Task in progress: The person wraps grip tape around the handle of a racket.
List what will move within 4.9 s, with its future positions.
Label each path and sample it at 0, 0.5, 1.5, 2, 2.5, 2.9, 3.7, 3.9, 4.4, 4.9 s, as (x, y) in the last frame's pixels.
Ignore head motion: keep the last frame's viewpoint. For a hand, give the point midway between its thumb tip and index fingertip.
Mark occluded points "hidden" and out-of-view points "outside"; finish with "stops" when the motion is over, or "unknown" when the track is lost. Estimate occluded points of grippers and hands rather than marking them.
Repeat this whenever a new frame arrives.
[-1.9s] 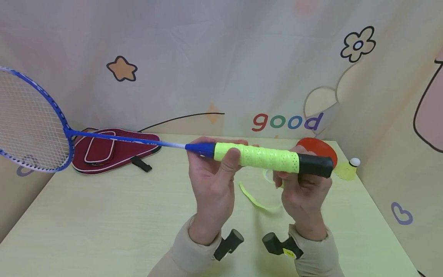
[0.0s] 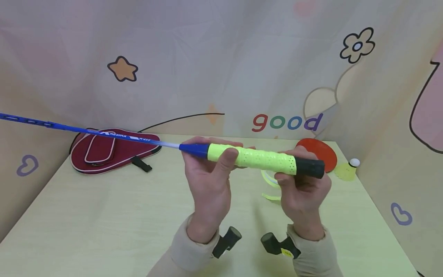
neon yellow grip tape: (258, 159) (265, 156) (261, 157) (261, 157) (267, 155) (267, 158) (264, 156) (262, 155) (265, 157) (269, 157)
left hand: (223, 145) (232, 144) (224, 145) (223, 143) (230, 145) (231, 145) (224, 146) (223, 145) (227, 144) (235, 144)
right hand: (279, 160) (284, 163) (283, 159) (287, 155) (289, 155) (288, 160) (283, 161) (281, 161) (288, 159) (292, 163)

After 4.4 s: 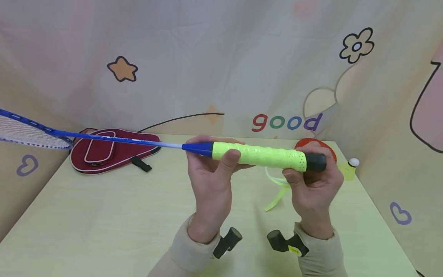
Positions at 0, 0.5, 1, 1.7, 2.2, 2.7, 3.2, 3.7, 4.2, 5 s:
blue badminton racket: (149, 143) (156, 139) (157, 137) (150, 142) (148, 142) (151, 143) (152, 142) (149, 141) stops
right hand: (288, 158) (292, 162) (293, 164) (289, 149) (287, 155) (289, 156) (291, 155) (291, 157) (287, 153) (289, 153)

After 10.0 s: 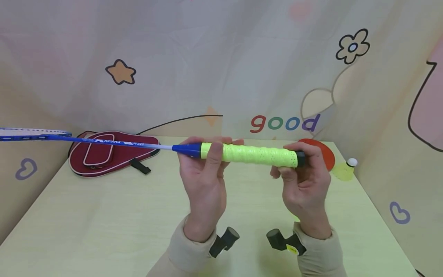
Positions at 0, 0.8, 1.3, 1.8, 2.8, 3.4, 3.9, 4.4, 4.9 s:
blue badminton racket: (142, 145) (140, 143) (139, 145) (141, 139) (135, 139) (135, 141) (139, 141) stops
left hand: (214, 141) (213, 139) (213, 140) (220, 137) (224, 144) (222, 143) (225, 141) (225, 142) (221, 143)

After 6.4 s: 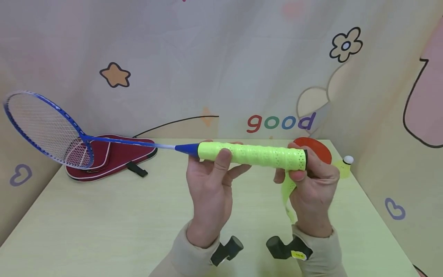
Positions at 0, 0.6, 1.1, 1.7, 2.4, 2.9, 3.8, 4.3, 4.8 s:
blue badminton racket: (148, 144) (142, 150) (148, 150) (150, 148) (140, 155) (138, 149) (143, 149) (147, 148) (153, 145)
right hand: (292, 156) (286, 155) (293, 154) (291, 163) (288, 151) (283, 152) (285, 159) (284, 154) (281, 153)

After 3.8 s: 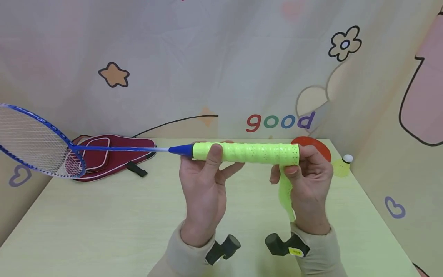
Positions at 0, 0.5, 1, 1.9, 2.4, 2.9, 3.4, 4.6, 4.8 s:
blue badminton racket: (143, 149) (146, 149) (152, 145) (143, 148) (149, 151) (150, 143) (147, 144) (147, 156) (147, 154)

